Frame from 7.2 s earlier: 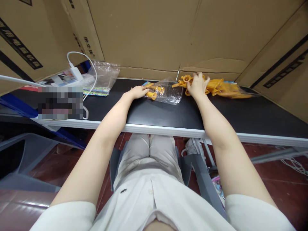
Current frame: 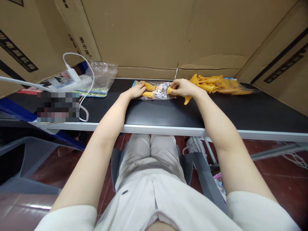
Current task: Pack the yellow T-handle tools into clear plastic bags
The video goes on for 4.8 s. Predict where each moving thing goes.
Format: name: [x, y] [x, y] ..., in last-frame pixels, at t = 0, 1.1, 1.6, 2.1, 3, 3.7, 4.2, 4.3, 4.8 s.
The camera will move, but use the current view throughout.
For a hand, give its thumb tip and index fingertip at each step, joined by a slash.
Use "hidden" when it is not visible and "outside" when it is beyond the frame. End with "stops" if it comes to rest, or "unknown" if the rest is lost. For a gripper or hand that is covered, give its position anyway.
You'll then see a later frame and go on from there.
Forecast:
yellow T-handle tool: [179, 94] [165, 94] [156, 92] [154, 91] hidden hidden hidden hidden hidden
yellow T-handle tool: hidden hidden hidden [191, 84] [190, 85] [184, 74] [177, 94] [176, 94] [166, 90]
left hand: [145, 87]/[145, 83] [147, 79]/[148, 83] [147, 80]/[147, 83] [146, 76]/[146, 81] [146, 82]/[144, 80] [148, 79]/[146, 82] stops
right hand: [170, 93]/[168, 90] [168, 94]/[167, 97] [165, 94]/[166, 98] [161, 92]/[161, 91] [183, 83]/[187, 79] [167, 86]/[171, 77] [174, 98]/[175, 96] [175, 98]/[177, 97] [167, 92]/[168, 92]

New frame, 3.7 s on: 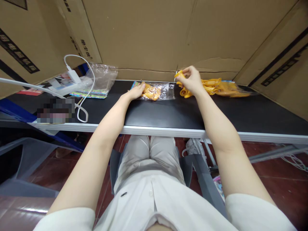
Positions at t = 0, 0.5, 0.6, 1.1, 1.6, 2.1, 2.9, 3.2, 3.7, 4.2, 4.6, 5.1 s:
clear plastic bag with colorful header: [154, 91] [154, 91] [154, 91] [155, 92] [156, 93] [156, 93] [155, 93] [154, 92] [154, 92] [149, 91] [152, 95] [155, 101]
yellow T-handle tool: [183, 76] [176, 96] [176, 96] [165, 92] [160, 95] [159, 95] hidden hidden hidden hidden hidden hidden
right hand: [167, 88]/[171, 79] [174, 99]/[175, 98] [175, 100]/[176, 99] [166, 94]/[168, 94] [160, 95]/[159, 90] [163, 94]/[166, 92] [162, 96]/[162, 91] [160, 93]/[163, 87] [162, 95]/[161, 90] [156, 92]/[161, 94] [170, 87]/[170, 87] [168, 87]/[169, 84]

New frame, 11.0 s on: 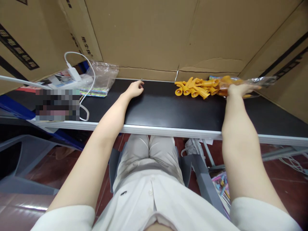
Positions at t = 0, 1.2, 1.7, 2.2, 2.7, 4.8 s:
clear plastic bag with colorful header: [99, 79] [99, 79] [100, 78] [136, 71] [143, 85] hidden
left hand: [141, 90]/[144, 85] [131, 89]/[120, 82] [128, 89]/[116, 77] [138, 90]/[146, 83] [138, 91]/[143, 90] unknown
right hand: [223, 81]/[223, 78] [174, 92]/[169, 91] [174, 94]/[170, 94] [174, 93]/[174, 89] [173, 94]/[173, 90] [171, 87]/[171, 85]

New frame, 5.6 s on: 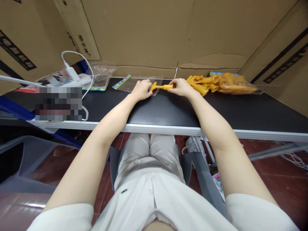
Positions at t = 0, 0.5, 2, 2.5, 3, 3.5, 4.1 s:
clear plastic bag with colorful header: [136, 85] [144, 87] [157, 90] [154, 88] [144, 85] [143, 84] [153, 90]
yellow T-handle tool: [162, 87] [159, 92] [151, 91] [148, 90] [138, 89] [136, 88] [143, 91]
yellow T-handle tool: hidden [181, 82] [181, 82] [181, 82] [181, 82] [178, 80] [162, 88]
left hand: [150, 92]/[151, 92] [151, 86]/[152, 86] [136, 81]/[139, 79] [141, 87]/[144, 85] [134, 89]/[132, 84] [134, 88]/[130, 83] [139, 88]/[139, 85]
right hand: [165, 92]/[167, 88] [162, 94]/[162, 92] [158, 96]/[157, 92] [163, 93]/[161, 90] [180, 82]/[184, 83] [181, 82]/[182, 81] [163, 89]/[165, 86]

